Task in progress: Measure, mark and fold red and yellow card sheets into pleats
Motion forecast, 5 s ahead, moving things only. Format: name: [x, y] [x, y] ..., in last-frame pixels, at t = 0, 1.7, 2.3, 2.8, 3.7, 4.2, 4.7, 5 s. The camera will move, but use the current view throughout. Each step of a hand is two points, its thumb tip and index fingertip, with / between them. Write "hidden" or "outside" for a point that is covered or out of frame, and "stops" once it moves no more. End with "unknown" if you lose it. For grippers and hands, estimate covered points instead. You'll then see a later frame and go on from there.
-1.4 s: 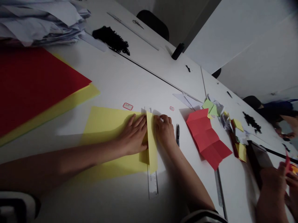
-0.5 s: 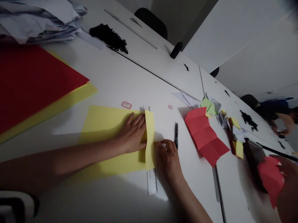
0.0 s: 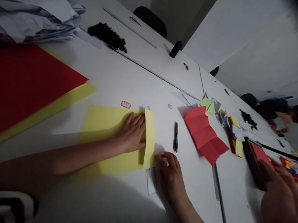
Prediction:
yellow card sheet with creases: [116, 141] [127, 142] [134, 139] [134, 135] stops
clear plastic ruler: [149, 149] [145, 147] [135, 149] [137, 145] stops
left hand: [145, 140]/[150, 121] [142, 137]/[146, 124] [135, 138]/[139, 127] [136, 136]/[140, 125] stops
right hand: [164, 164]/[156, 156] [166, 131]/[164, 128] [171, 129]/[170, 128] [169, 124]/[166, 119] [167, 123]/[164, 122] stops

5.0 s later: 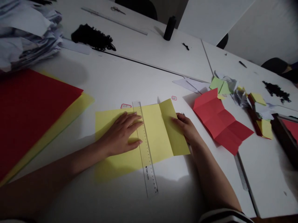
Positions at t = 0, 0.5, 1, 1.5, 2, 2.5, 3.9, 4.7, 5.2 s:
yellow card sheet with creases: [140, 136] [139, 137] [139, 136] [139, 136] [139, 136] [139, 136] [140, 136] [125, 144] [130, 144]
clear plastic ruler: [144, 147] [144, 147] [144, 147] [144, 146] [144, 146] [144, 146] [144, 147] [149, 152] [174, 144]
left hand: [140, 139]/[144, 125] [139, 139]/[144, 124] [139, 139]/[144, 125] [140, 139]/[143, 124] [140, 139]/[144, 124] [140, 139]/[143, 124] [140, 139]/[144, 125] [139, 142]/[143, 122] [133, 150]/[142, 131]
right hand: [173, 118]/[170, 118] [172, 118]/[170, 117] [173, 118]/[170, 118] [173, 118]/[170, 118] [173, 118]/[170, 118] [173, 118]/[170, 118] [173, 118]/[170, 117] [144, 151]/[142, 138] [181, 154]/[174, 145]

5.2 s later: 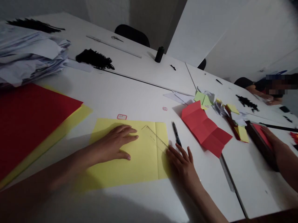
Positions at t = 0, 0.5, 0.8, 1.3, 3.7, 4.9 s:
yellow card sheet with creases: [127, 152] [123, 162] [124, 161] [126, 158] [130, 155] [143, 144]
clear plastic ruler: [167, 151] [168, 149] [168, 142] [169, 141] [132, 148] [145, 153]
left hand: [129, 158]/[137, 139] [139, 154]/[139, 149] [139, 153]/[146, 140] [138, 153]/[145, 141] [120, 138]/[132, 134] [143, 137]/[144, 127]
right hand: [174, 160]/[167, 151] [170, 151]/[166, 147] [171, 146]/[166, 143] [171, 147]/[167, 142] [135, 161]/[127, 148] [174, 125]/[169, 124]

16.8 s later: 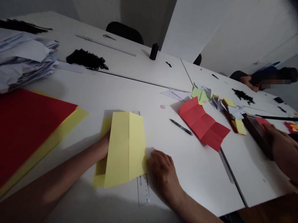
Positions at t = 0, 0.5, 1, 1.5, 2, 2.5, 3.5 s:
yellow card sheet with creases: [122, 150] [130, 147] [137, 144] [136, 143] [133, 137] [147, 144] [158, 138]
clear plastic ruler: hidden hidden [141, 154] [138, 152] [123, 144] [132, 155] [140, 151]
right hand: [154, 164]/[148, 160] [161, 185]/[151, 177] [168, 118]/[157, 123] [168, 116]/[161, 116] [171, 115]/[163, 115] [175, 126]/[176, 130] [188, 113]/[175, 116]

